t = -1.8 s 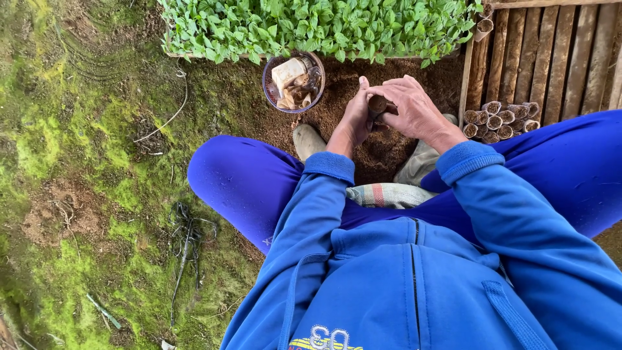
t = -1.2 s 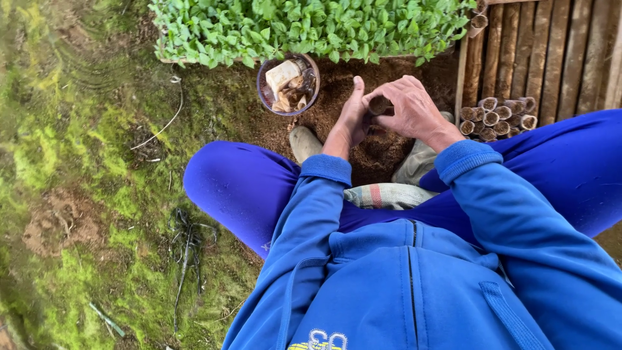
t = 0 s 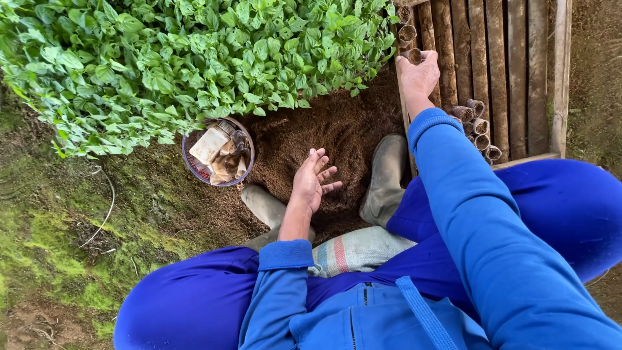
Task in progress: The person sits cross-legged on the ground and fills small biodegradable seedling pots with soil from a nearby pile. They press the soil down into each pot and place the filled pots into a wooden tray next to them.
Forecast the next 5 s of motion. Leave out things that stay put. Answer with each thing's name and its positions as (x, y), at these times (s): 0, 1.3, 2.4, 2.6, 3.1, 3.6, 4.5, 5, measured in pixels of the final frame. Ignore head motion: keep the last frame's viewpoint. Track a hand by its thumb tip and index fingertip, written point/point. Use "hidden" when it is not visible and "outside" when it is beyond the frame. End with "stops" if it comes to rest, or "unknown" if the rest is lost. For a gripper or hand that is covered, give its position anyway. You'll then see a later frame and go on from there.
small clear plastic seedling pot: hidden hidden hidden hidden hidden hidden (273, 125) (315, 159)
left hand: (311, 152)/(324, 150) (311, 155)/(314, 145) (274, 170)/(288, 163) (292, 165)/(303, 160) (284, 182)/(295, 173) (279, 180)/(291, 174) (278, 175)/(288, 167) (306, 157)/(307, 153)
right hand: (400, 58)/(419, 56) (391, 87)/(401, 75) (331, 175)/(330, 164) (346, 173)/(346, 163) (302, 151)/(297, 149) (263, 139)/(256, 139) (280, 122)/(283, 122) (323, 163)/(323, 159)

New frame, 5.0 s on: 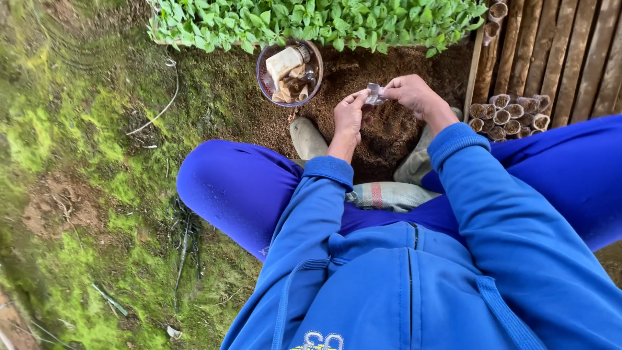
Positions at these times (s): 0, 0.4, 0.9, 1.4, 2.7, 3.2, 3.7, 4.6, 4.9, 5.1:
left hand: (368, 92)/(367, 91) (365, 92)/(364, 91) (363, 88)/(361, 88) (369, 94)/(367, 92) (374, 95)/(373, 92) (367, 100)/(366, 96) (364, 107)/(361, 97) (378, 98)/(375, 91) stops
right hand: (384, 96)/(384, 95) (387, 87)/(387, 87) (376, 101)/(376, 96) (378, 98)/(375, 94) (382, 96)/(382, 92) (392, 107)/(392, 95) (376, 136)/(377, 130) (391, 98)/(381, 90) (397, 101)/(380, 90) (389, 98)/(379, 88)

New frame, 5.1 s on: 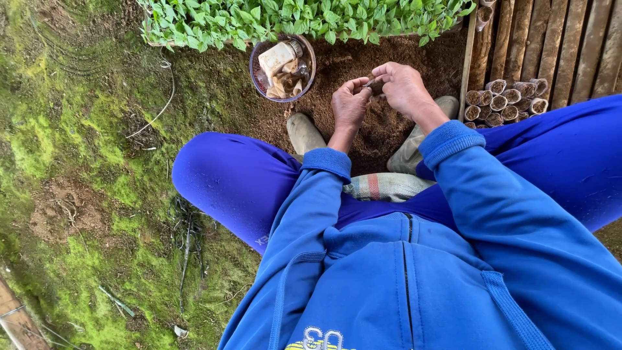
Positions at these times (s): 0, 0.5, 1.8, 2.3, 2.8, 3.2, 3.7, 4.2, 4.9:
small clear plastic seedling pot: (372, 86) (372, 88) (379, 96) (379, 97) (377, 101) (378, 94) (373, 91) stops
left hand: (369, 90)/(367, 80) (371, 92)/(367, 78) (370, 82)/(380, 86) (368, 81)/(378, 84) (369, 80)/(377, 87) (367, 74)/(375, 81) (359, 73)/(370, 78) (359, 73)/(371, 78) (358, 73)/(373, 74)
right hand: (383, 86)/(372, 77) (377, 88)/(380, 82) (392, 90)/(388, 80) (410, 94)/(410, 86) (370, 119)/(379, 124) (403, 98)/(399, 92) (390, 86)/(383, 78) (394, 93)/(380, 80) (389, 103)/(381, 89)

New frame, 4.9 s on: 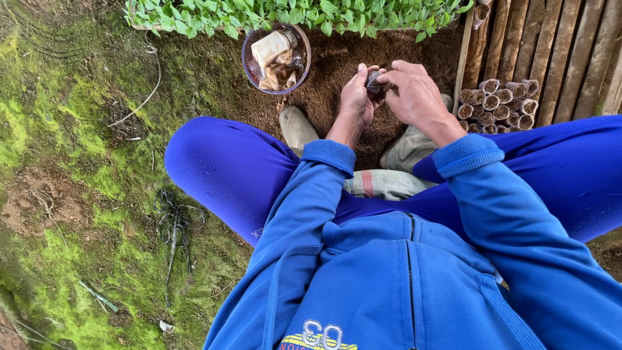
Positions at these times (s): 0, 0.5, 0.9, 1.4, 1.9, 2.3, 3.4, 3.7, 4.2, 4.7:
small clear plastic seedling pot: (375, 82) (377, 83) (379, 83) (381, 83) (380, 83) (380, 83) (381, 77) (371, 76) (364, 75) (366, 79)
right hand: (391, 95)/(382, 81) (391, 93)/(377, 70) (390, 87)/(390, 86) (385, 89)/(392, 88) (385, 92)/(383, 87) (389, 90)/(388, 81) (386, 84)/(388, 79) (405, 80)/(404, 68) (380, 93)/(394, 71) (372, 115)/(378, 115)

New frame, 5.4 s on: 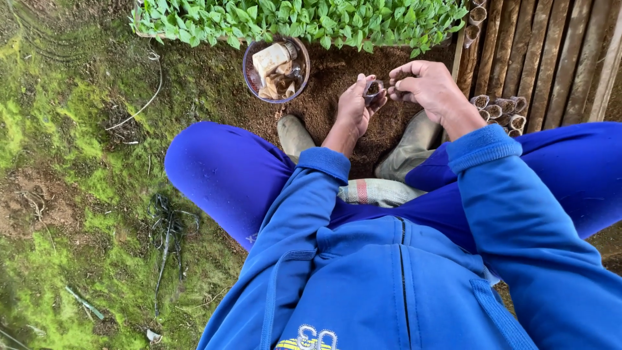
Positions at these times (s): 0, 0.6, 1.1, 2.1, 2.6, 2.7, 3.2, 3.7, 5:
small clear plastic seedling pot: (373, 91) (377, 96) (376, 94) (384, 97) (382, 95) stops
left hand: (359, 76)/(373, 77) (364, 75)/(378, 79) (362, 76)/(377, 82) (375, 74)/(386, 79) (372, 73)/(386, 77) (372, 74)/(386, 77) (369, 76)/(385, 80) (372, 74)/(387, 78) (373, 76)/(386, 69)
right hand: (398, 85)/(391, 78) (398, 93)/(383, 81) (393, 92)/(382, 73) (391, 80)/(386, 80) (388, 96)/(384, 81) (383, 96)/(384, 80) (387, 89)/(384, 79) (394, 82)/(392, 77) (388, 85)/(387, 76)

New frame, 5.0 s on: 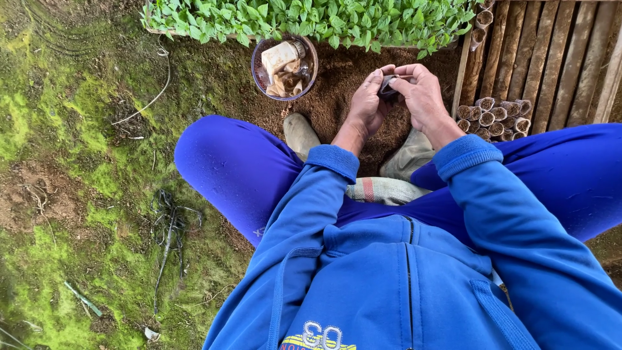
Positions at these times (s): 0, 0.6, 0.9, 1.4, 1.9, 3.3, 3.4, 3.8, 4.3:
right hand: (394, 82)/(394, 72) (387, 90)/(392, 72) (386, 84)/(399, 65) (398, 83)/(393, 79) (394, 84)/(395, 70) (393, 77)/(404, 64) (393, 77)/(403, 64) (396, 90)/(401, 68) (389, 82)/(397, 69)

